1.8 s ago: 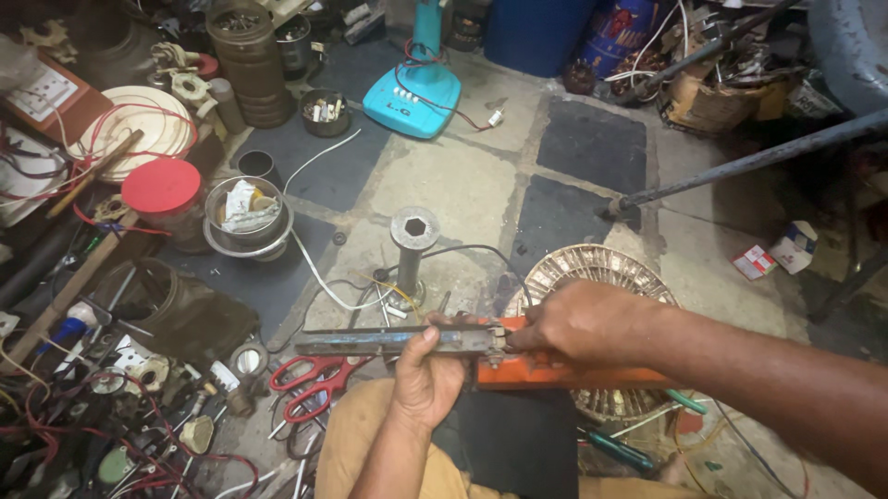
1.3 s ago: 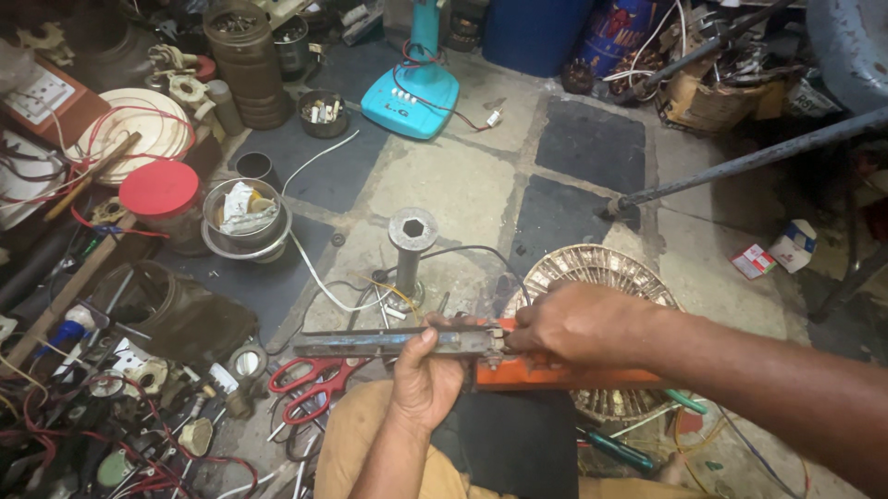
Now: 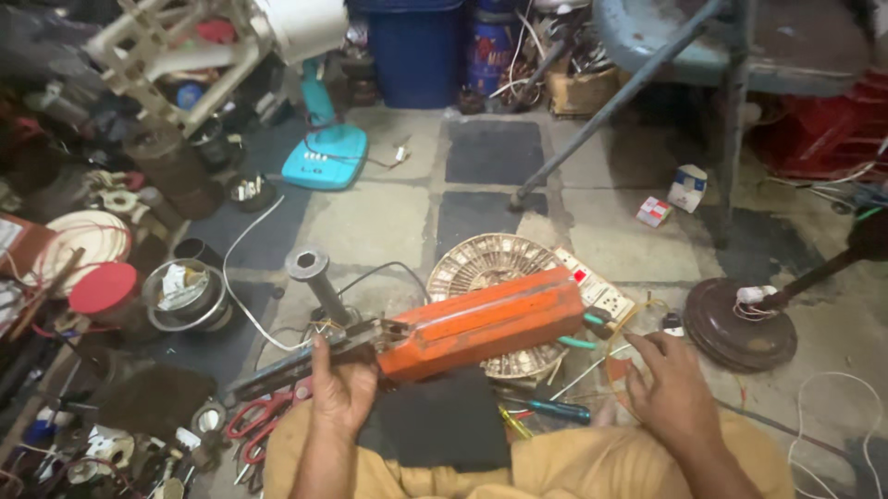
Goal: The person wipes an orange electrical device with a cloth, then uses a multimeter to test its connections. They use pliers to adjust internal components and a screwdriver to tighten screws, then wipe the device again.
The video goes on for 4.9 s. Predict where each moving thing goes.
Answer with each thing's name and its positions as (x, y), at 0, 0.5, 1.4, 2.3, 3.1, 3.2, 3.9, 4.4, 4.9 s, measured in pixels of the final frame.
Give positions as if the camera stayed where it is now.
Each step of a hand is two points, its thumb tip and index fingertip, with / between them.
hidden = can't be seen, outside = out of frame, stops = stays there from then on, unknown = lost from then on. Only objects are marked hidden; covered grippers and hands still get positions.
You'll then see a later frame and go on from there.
orange device with metal arm: (416, 344) (435, 333) (445, 340) (444, 339) (440, 338) (442, 338) (424, 299) (429, 301) (409, 325)
dark cloth: (438, 420) (438, 420) (438, 420) (438, 420) (438, 420) (438, 420) (438, 420) (438, 420) (566, 420)
left hand: (316, 336)/(345, 316) (333, 323)/(368, 302) (336, 333)/(360, 323) (334, 333)/(363, 322) (329, 333)/(356, 321) (329, 332)/(355, 322) (338, 316)/(353, 302) (343, 319)/(374, 305) (248, 364)/(293, 317)
right hand: (627, 372)/(628, 335) (626, 371)/(632, 333) (558, 355)/(577, 318) (559, 354)/(575, 326) (560, 353)/(576, 325) (561, 351)/(577, 324) (557, 258)/(562, 239) (547, 374)/(546, 353) (630, 405)/(608, 378)

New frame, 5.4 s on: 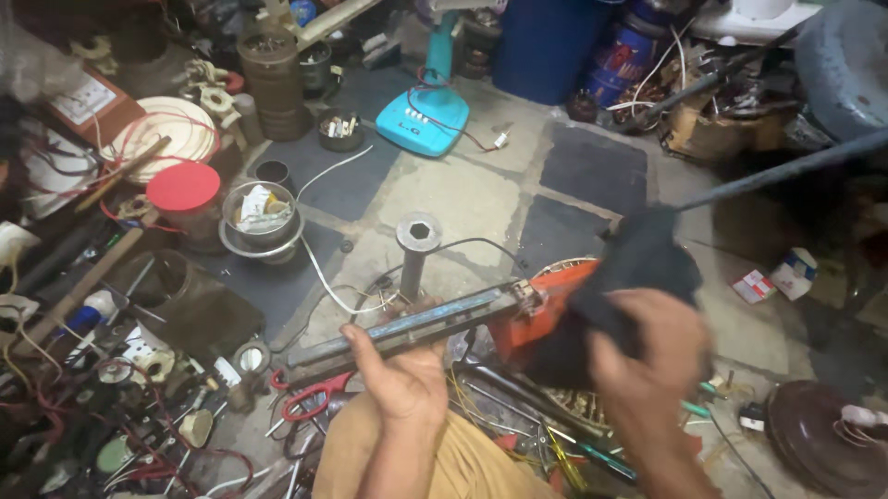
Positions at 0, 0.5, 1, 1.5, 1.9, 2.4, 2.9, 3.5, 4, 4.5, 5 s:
orange device with metal arm: (516, 308) (485, 313) (485, 320) (487, 318) (486, 314) (484, 313) (502, 315) (495, 309) (496, 312) (510, 311) (499, 309)
dark cloth: (617, 305) (542, 330) (545, 345) (545, 342) (536, 328) (525, 347) (461, 359) (436, 350) (449, 343) (418, 357) (435, 355)
left hand: (344, 336)/(394, 311) (350, 336)/(395, 309) (357, 337)/(398, 313) (358, 338)/(400, 315) (360, 343)/(401, 317) (432, 335)/(415, 307) (462, 341)/(448, 315) (450, 339)/(450, 316) (460, 339)/(458, 322) (446, 359)/(451, 338) (450, 347)/(459, 343)
right hand: (603, 340)/(619, 306) (507, 320)/(508, 302) (494, 344)/(490, 313) (552, 315)/(526, 292) (536, 315)/(553, 261) (528, 297)/(528, 271) (453, 328)/(435, 303) (431, 340)/(409, 298) (446, 340)/(437, 299) (377, 365)/(366, 311) (440, 350)/(412, 296)

